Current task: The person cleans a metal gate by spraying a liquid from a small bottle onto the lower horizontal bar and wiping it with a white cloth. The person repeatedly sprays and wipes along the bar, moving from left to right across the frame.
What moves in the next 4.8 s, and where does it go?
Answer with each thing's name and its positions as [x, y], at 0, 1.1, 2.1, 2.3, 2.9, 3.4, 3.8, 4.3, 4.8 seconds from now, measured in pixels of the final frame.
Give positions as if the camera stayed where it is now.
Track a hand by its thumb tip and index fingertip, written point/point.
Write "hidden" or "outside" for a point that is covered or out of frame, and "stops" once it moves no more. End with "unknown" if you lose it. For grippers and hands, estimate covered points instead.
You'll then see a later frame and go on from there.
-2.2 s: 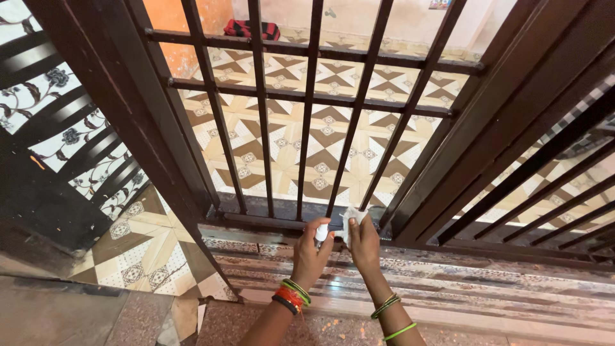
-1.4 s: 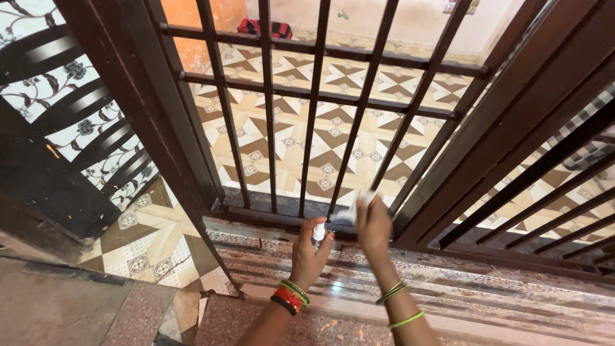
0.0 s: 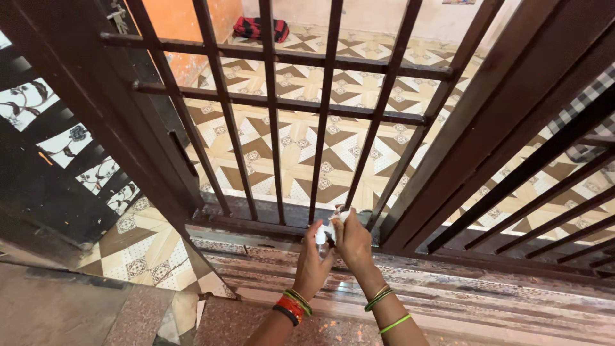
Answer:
small spray bottle with white top: [322, 240] [318, 238] [295, 237] [298, 231] [302, 231] [300, 227] [296, 221] [292, 218] [276, 224]
white cloth: [336, 219] [339, 231] [318, 220] [331, 176] [316, 215] [319, 169] [315, 216] [322, 171] [321, 220]
left hand: [335, 251]/[318, 221] [327, 242]/[319, 219] [306, 242]/[297, 218] [309, 235]/[301, 212] [313, 236]/[306, 212] [311, 230]/[303, 208] [307, 225]/[298, 203] [303, 223]/[294, 199] [288, 230]/[281, 205]
right hand: [335, 218]/[343, 211] [347, 240]/[347, 221] [324, 221]/[325, 208] [333, 182]/[338, 165] [315, 219]/[323, 223] [322, 170]/[326, 174] [316, 214]/[322, 219] [326, 173]/[328, 186] [325, 226]/[330, 222]

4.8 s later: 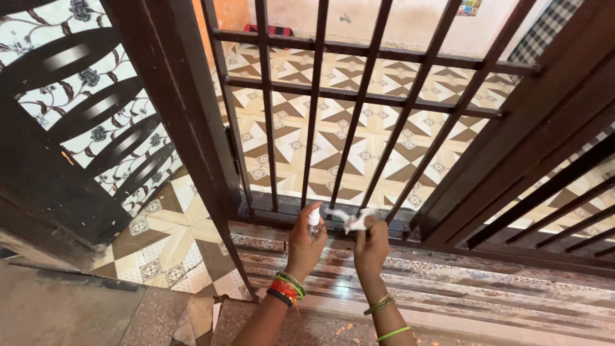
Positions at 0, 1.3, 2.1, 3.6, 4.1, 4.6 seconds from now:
small spray bottle with white top: [313, 223] [299, 226] [304, 220] [289, 228] [284, 228] [283, 226]
white cloth: [357, 219] [327, 213] [336, 171] [332, 223] [311, 196] [310, 185]
left hand: [325, 229]/[319, 205] [312, 232]/[304, 207] [316, 226]/[309, 202] [302, 233]/[293, 208] [297, 235]/[287, 208] [295, 234]/[286, 208]
right hand: [361, 224]/[366, 221] [329, 215]/[339, 220] [337, 173]/[346, 180] [335, 229]/[336, 221] [323, 198]/[314, 202] [312, 186]/[319, 193]

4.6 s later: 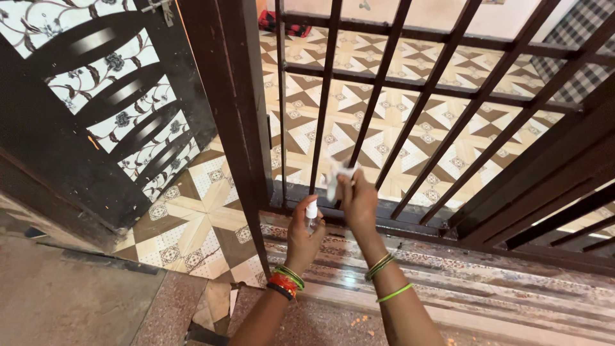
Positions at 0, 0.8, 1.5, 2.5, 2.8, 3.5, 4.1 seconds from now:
small spray bottle with white top: [311, 215] [317, 218] [305, 221] [289, 217] [288, 217] [280, 219] [273, 221]
white cloth: [339, 175] [351, 126] [333, 204] [332, 202] [323, 207] [312, 154] [310, 183]
left hand: [323, 224]/[315, 197] [330, 222]/[319, 197] [316, 226]/[306, 200] [302, 224]/[293, 197] [300, 224]/[292, 198] [292, 226]/[284, 200] [285, 227]/[276, 201]
right hand: [342, 176]/[348, 183] [358, 125]/[364, 121] [338, 204]/[348, 208] [338, 203]/[343, 205] [332, 214]/[335, 206] [316, 150]/[314, 156] [312, 180]/[315, 178]

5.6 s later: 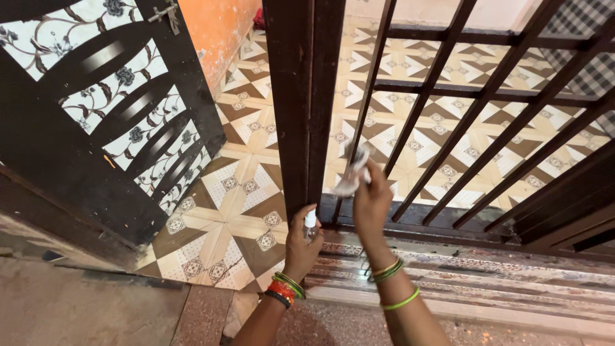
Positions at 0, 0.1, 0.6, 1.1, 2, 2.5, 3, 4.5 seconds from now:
small spray bottle with white top: [310, 224] [311, 224] [318, 223] [316, 228] [317, 231] [322, 232] [320, 236] [340, 237]
white cloth: [354, 171] [356, 153] [336, 215] [381, 230] [369, 228] [358, 225] [354, 225] [352, 223]
left hand: [321, 231]/[314, 206] [322, 231]/[315, 205] [330, 232]/[322, 205] [328, 235]/[320, 209] [330, 238]/[322, 212] [333, 239]/[326, 213] [331, 242]/[324, 217] [352, 242]/[343, 218]
right hand: [359, 173]/[359, 156] [361, 158]/[363, 137] [344, 219]/[341, 207] [393, 229]/[393, 223] [374, 230]/[380, 216] [357, 229]/[370, 223] [356, 234]/[366, 216] [357, 230]/[356, 217]

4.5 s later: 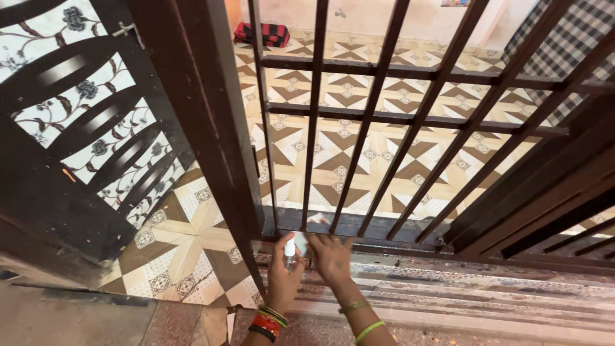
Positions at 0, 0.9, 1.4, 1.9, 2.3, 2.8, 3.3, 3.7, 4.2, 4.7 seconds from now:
small spray bottle with white top: [289, 254] [301, 252] [329, 256] [340, 254] [355, 261] [326, 266] [351, 264] [345, 264] [348, 261] [368, 268]
white cloth: [305, 239] [314, 241] [374, 251] [348, 239] [391, 247] [314, 238] [387, 250] [376, 242] [362, 245] [376, 241]
left hand: [302, 259]/[293, 235] [311, 256]/[304, 236] [336, 261]/[334, 238] [346, 260]/[344, 236] [363, 268]/[361, 243] [333, 273]/[332, 247] [358, 271]/[360, 246] [353, 274]/[354, 249] [359, 269]/[356, 244] [376, 275]/[376, 252]
right hand: [310, 246]/[309, 233] [314, 261]/[312, 229] [383, 253]/[381, 239] [347, 255]/[344, 232] [398, 251]/[400, 232] [329, 247]/[319, 224] [399, 254]/[402, 237] [380, 243]/[392, 225] [369, 252]/[377, 226] [382, 250]/[391, 236]

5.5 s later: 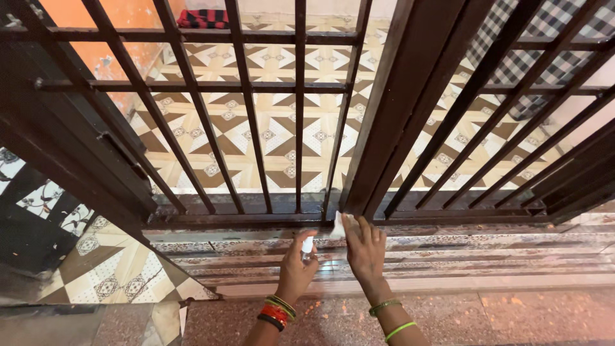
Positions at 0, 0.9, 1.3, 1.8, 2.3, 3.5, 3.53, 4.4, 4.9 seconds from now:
small spray bottle with white top: [307, 249] [318, 247] [321, 250] [321, 238] [321, 237] [321, 237] [320, 236] [333, 235] [338, 240]
white cloth: [339, 227] [394, 147] [348, 227] [377, 126] [339, 221] [354, 206] [356, 201] [360, 228] [408, 103]
left hand: [315, 256]/[313, 231] [328, 257]/[326, 230] [329, 259]/[328, 234] [333, 245]/[328, 221] [332, 245]/[327, 220] [330, 243]/[327, 221] [330, 243]/[327, 221] [343, 241]/[339, 219] [350, 245]/[344, 223]
right hand: [350, 234]/[345, 215] [387, 167]/[391, 164] [354, 228]/[355, 228] [376, 136]/[378, 128] [339, 228]/[336, 220] [351, 213]/[350, 210] [356, 205]/[352, 203] [359, 241]/[351, 232] [407, 121]/[403, 113]

